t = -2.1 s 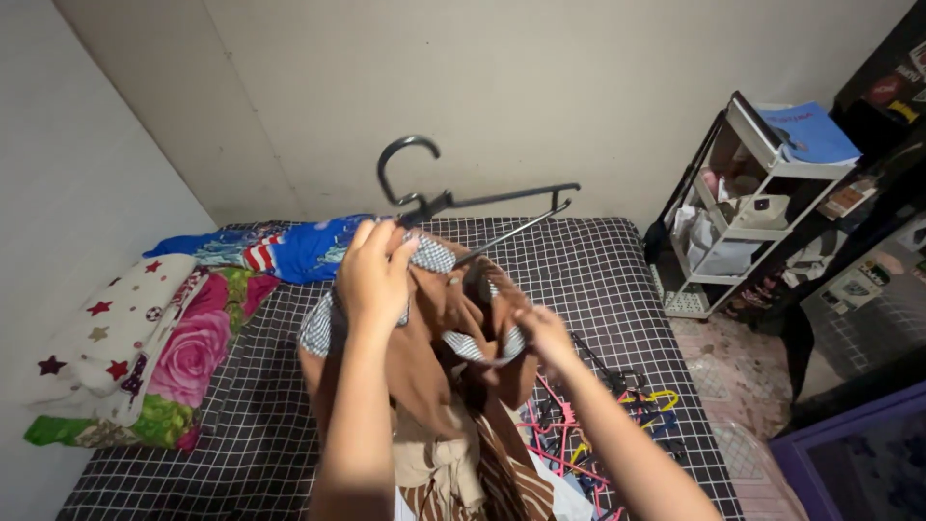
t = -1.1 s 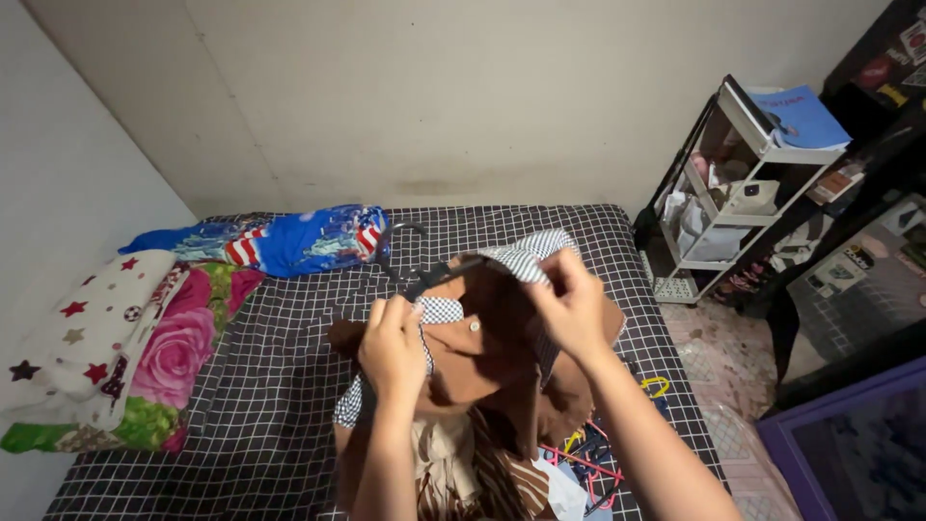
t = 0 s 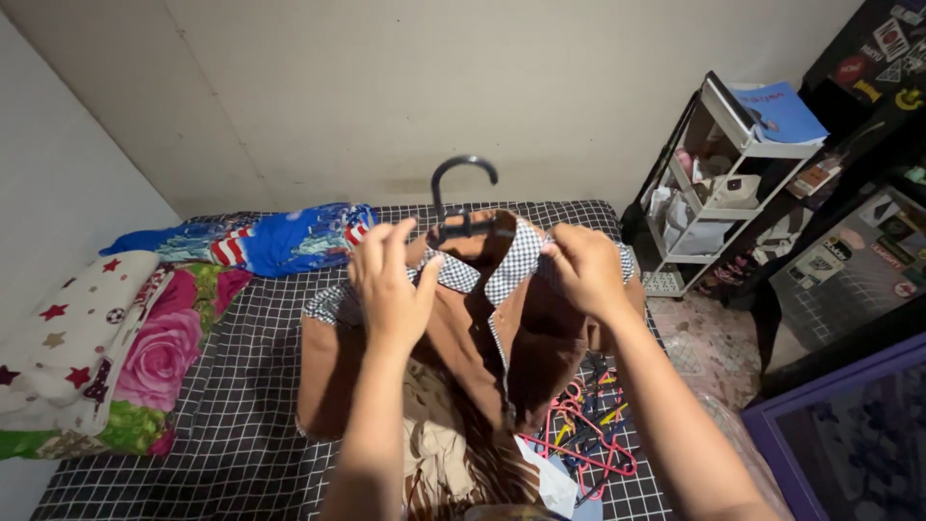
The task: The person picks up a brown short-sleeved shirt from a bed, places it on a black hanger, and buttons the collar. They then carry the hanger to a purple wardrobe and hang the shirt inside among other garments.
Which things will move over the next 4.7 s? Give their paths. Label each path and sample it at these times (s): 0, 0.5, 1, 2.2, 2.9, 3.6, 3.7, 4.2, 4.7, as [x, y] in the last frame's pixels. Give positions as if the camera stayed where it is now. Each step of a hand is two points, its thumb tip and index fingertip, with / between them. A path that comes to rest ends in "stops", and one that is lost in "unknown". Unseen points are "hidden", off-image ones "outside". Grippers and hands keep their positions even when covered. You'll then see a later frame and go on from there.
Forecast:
brown short-sleeved shirt with checkered collar: [470, 333] [461, 320] [477, 313] [495, 312] [468, 316] [459, 334] [458, 336] [451, 347] [447, 337]
black plastic hanger: [467, 229] [494, 207] [523, 192] [545, 223] [512, 259] [499, 278] [494, 280] [478, 296] [475, 278]
left hand: [440, 258]/[415, 220] [486, 350]/[467, 326] [445, 331]/[441, 326] [525, 362]/[517, 367] [523, 348]/[524, 350] [519, 370]/[516, 359] [519, 373]/[516, 363] [510, 370]/[509, 363] [508, 356]/[511, 349]
right hand: [542, 246]/[546, 245] [568, 235]/[568, 241] [592, 238]/[587, 244] [583, 291]/[594, 280] [519, 369]/[532, 352] [533, 359]/[530, 365] [531, 361]/[531, 366] [531, 361]/[522, 365] [518, 358]/[519, 350]

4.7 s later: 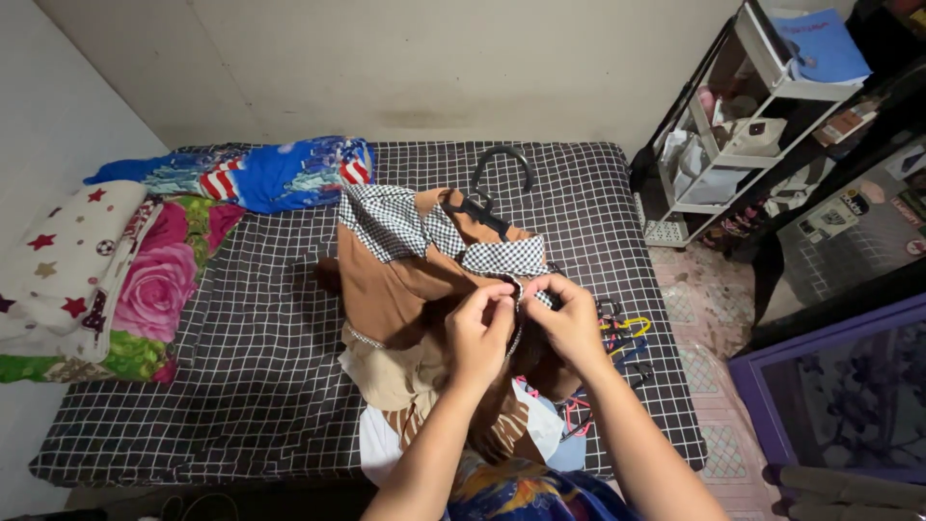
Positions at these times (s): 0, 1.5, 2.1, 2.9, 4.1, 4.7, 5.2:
brown short-sleeved shirt with checkered collar: [446, 275] [448, 270] [469, 265] [465, 285] [492, 276] [479, 289] [485, 281]
black plastic hanger: [477, 213] [485, 217] [526, 203] [521, 225] [543, 225] [546, 241] [547, 242]
left hand: [509, 297]/[512, 290] [508, 302]/[502, 284] [501, 314]/[514, 306] [522, 333]/[523, 310] [512, 293]/[506, 281] [537, 314]/[532, 315] [540, 318]/[537, 310]
right hand: [519, 299]/[521, 291] [520, 301]/[522, 300] [520, 298]/[532, 290] [546, 294]/[538, 298] [554, 312]/[555, 323] [555, 309]/[555, 306] [549, 314]/[551, 301]

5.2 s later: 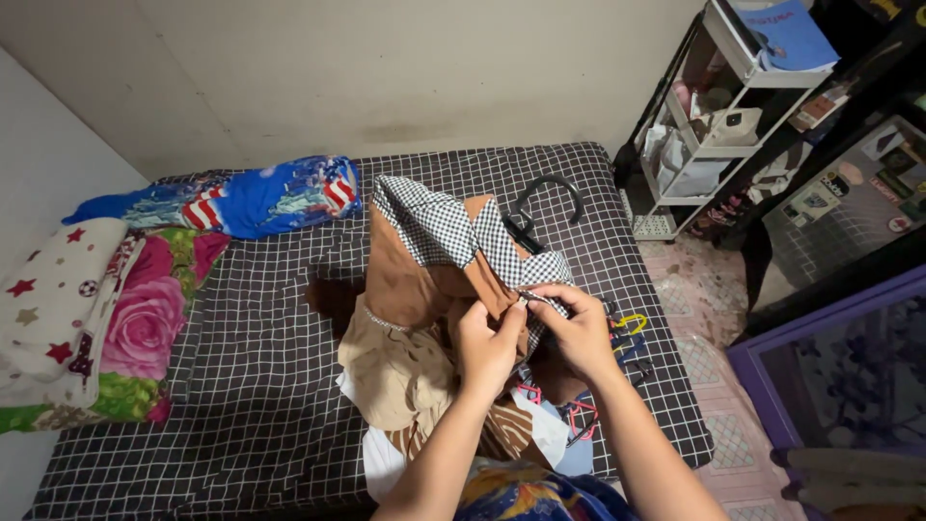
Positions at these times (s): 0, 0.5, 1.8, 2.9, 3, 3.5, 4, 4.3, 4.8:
left hand: [520, 309]/[516, 303] [517, 311]/[508, 303] [508, 310]/[506, 307] [504, 315]/[504, 305] [504, 316]/[505, 305] [505, 313]/[505, 313] [508, 314]/[508, 314] [508, 311]/[472, 296] [527, 322]/[509, 312]
right hand: [528, 305]/[529, 292] [529, 312]/[528, 301] [518, 309]/[519, 304] [524, 311]/[518, 309] [522, 312]/[517, 311] [528, 302]/[521, 301] stops

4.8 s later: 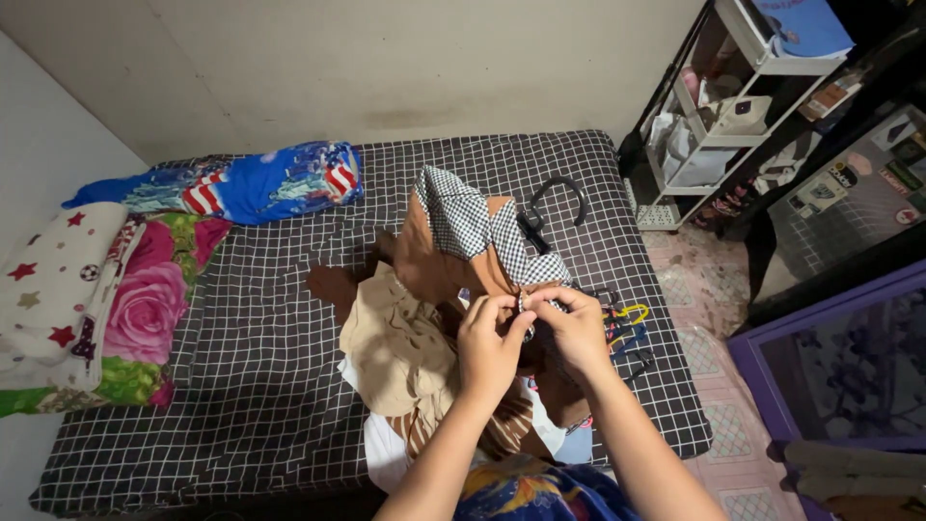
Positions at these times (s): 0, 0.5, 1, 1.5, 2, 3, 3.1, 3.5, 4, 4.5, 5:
brown short-sleeved shirt with checkered collar: [475, 266] [475, 267] [475, 270] [470, 273] [486, 291] [476, 284] [477, 280] [484, 268] [495, 255] [471, 261] [472, 251]
black plastic hanger: [531, 234] [531, 235] [524, 234] [520, 235] [523, 225] [494, 173] [491, 167] [500, 165] [525, 147] [521, 145] [479, 124]
left hand: [532, 314]/[514, 304] [514, 309]/[511, 310] [508, 306]/[505, 304] [510, 302]/[506, 302] [467, 287]/[473, 290] [479, 309]/[467, 311] [476, 306]/[470, 304] [402, 227]/[379, 201] [388, 204]/[374, 167] [365, 173]/[366, 186] [366, 190]/[343, 196]
right hand: [526, 304]/[526, 296] [525, 303]/[525, 295] [522, 311]/[519, 302] [518, 313]/[517, 305] [556, 280]/[552, 284] [557, 204]/[548, 213] [557, 199]/[547, 208] [573, 194]/[573, 177] [597, 172]/[600, 150] [589, 169]/[580, 142] [582, 151]/[589, 132]

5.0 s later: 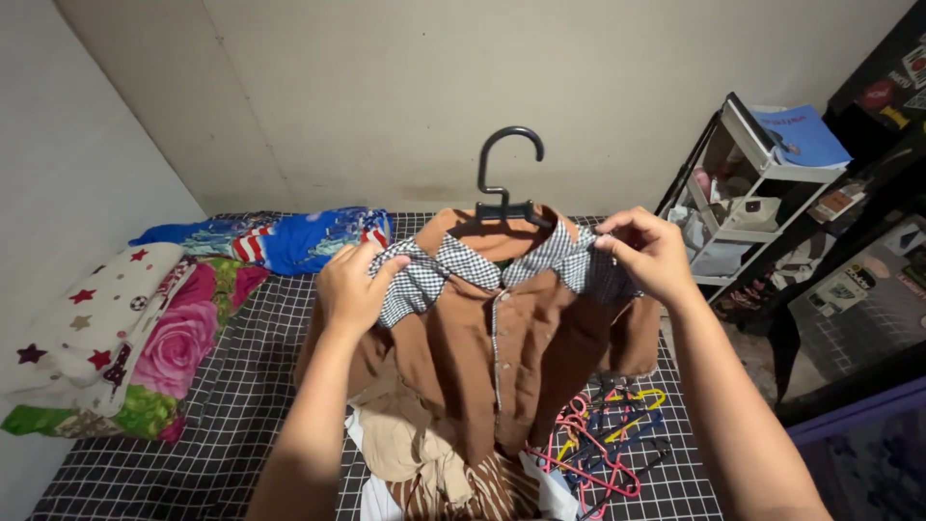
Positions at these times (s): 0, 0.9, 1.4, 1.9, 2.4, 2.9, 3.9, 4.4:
brown short-sleeved shirt with checkered collar: [489, 321] [486, 331] [492, 334] [501, 327] [502, 329] [494, 331] [485, 339] [484, 307]
black plastic hanger: [503, 213] [492, 228] [511, 226] [545, 218] [532, 217] [510, 215] [499, 231] [498, 170]
left hand: [402, 259]/[381, 263] [393, 274]/[375, 282] [394, 283]/[383, 274] [351, 285]/[360, 282] [393, 278]/[393, 265] [377, 270]/[377, 272] [375, 275]/[380, 278] [371, 228]/[367, 228]
right hand: [593, 241]/[599, 226] [607, 263]/[611, 253] [626, 253]/[619, 258] [656, 254]/[647, 258] [645, 252]/[635, 257] [652, 257]/[653, 243] [613, 264]/[605, 262] [614, 209]/[607, 210]

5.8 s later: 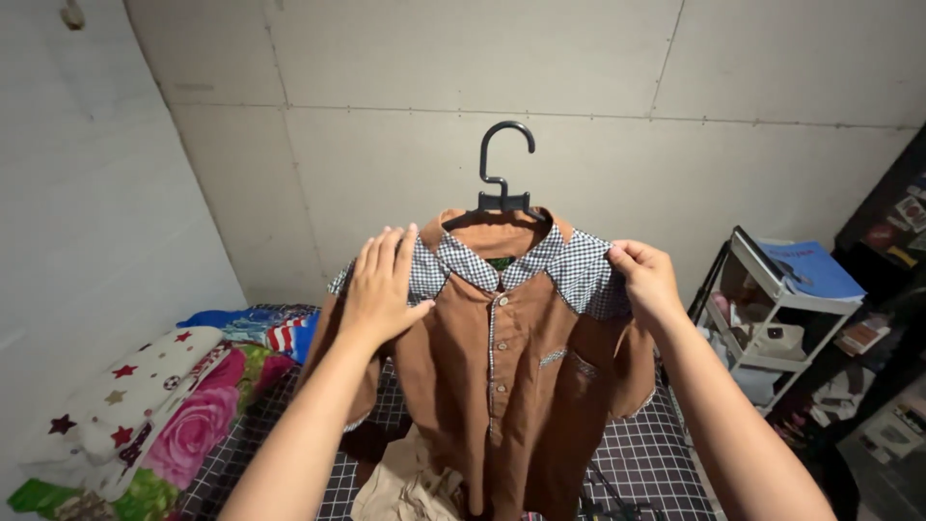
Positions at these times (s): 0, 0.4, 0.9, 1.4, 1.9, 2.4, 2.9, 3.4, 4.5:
brown short-sleeved shirt with checkered collar: [495, 355] [492, 365] [494, 349] [497, 344] [498, 357] [498, 367] [504, 373] [538, 393] [745, 513]
black plastic hanger: [503, 205] [490, 223] [480, 224] [487, 227] [493, 238] [495, 245] [507, 246] [552, 248] [850, 350]
left hand: [428, 305]/[414, 227] [426, 310]/[412, 238] [421, 307]/[403, 241] [423, 313]/[413, 243] [423, 324]/[422, 252] [419, 331]/[422, 257] [426, 332]/[431, 258] [459, 332]/[469, 257] [662, 392]/[716, 320]
right hand: [611, 248]/[605, 248] [600, 258]/[594, 254] [574, 324]/[593, 245] [582, 315]/[586, 253] [592, 329]/[588, 266] [595, 338]/[590, 271] [609, 348]/[605, 280] [656, 364]/[661, 295] outside

